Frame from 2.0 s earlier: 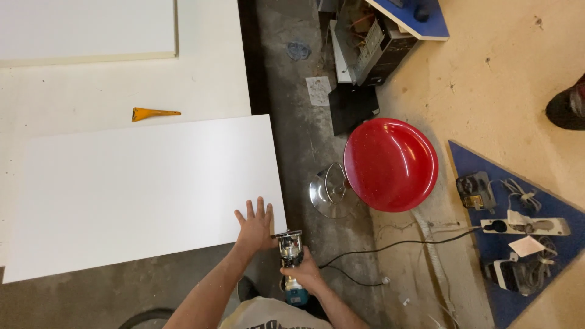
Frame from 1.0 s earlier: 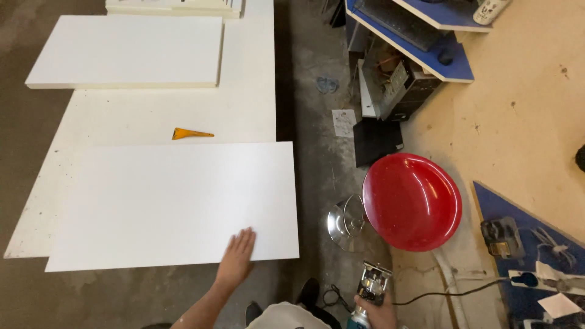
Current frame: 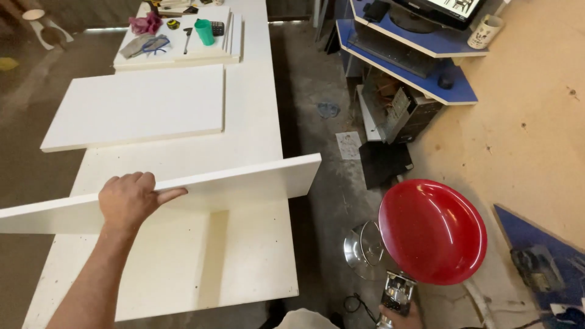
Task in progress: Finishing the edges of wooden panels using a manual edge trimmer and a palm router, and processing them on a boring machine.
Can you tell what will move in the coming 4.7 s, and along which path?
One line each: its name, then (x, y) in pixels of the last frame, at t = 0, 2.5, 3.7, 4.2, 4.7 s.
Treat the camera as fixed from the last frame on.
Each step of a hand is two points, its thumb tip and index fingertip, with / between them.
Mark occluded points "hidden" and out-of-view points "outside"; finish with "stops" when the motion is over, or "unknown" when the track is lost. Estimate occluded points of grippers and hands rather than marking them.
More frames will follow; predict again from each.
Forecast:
large white wooden panel: (169, 201) (195, 284) (197, 275) stops
teal and silver palm router: (395, 302) outside outside outside outside
left hand: (187, 192)/(139, 200) (271, 288)/(261, 262) (323, 324)/(308, 281) stops
right hand: (381, 307)/(393, 296) outside outside outside outside

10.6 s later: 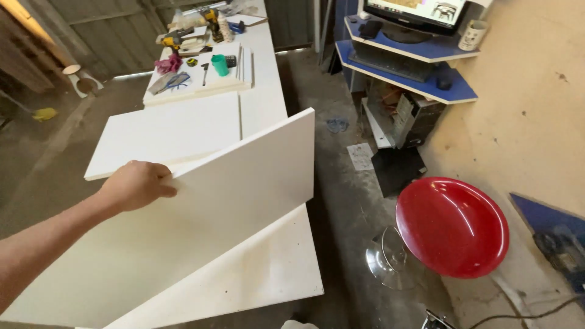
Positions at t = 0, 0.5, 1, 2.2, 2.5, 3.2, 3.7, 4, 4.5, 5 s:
large white wooden panel: (178, 233) (206, 206) (208, 242) (239, 274) stops
left hand: (170, 192)/(147, 187) (199, 186)/(198, 173) (206, 258)/(206, 257) outside/(350, 284) outside/(350, 285) (361, 328)/(351, 286) stops

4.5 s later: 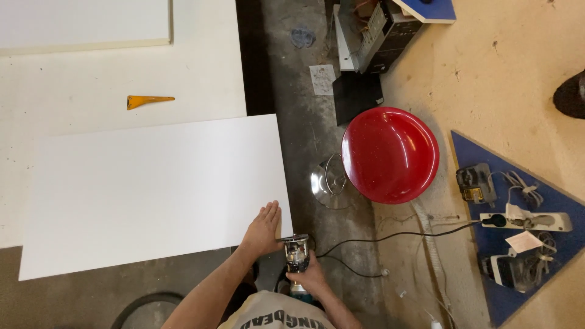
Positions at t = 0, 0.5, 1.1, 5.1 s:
large white wooden panel: (160, 192) (160, 192) (160, 192) (112, 214)
left hand: (283, 246)/(280, 208) (284, 243)/(280, 208) (284, 242)/(281, 210) (132, 181)/(70, 189)

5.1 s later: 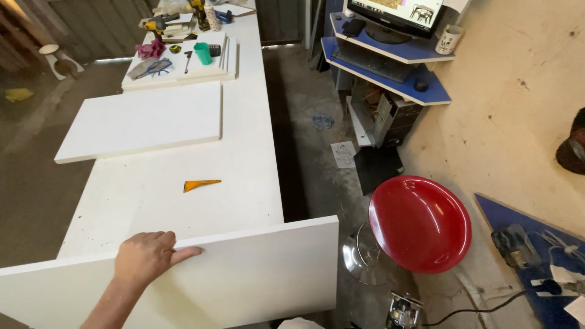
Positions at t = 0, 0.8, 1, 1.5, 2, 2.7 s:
large white wooden panel: (174, 283) (185, 270) (190, 271) (192, 290) (196, 286) (196, 283)
left hand: (199, 250)/(156, 258) (211, 217)/(191, 222) (216, 213)/(199, 221) (276, 289)/(267, 268) (322, 328)/(307, 281) (321, 325)/(310, 281)

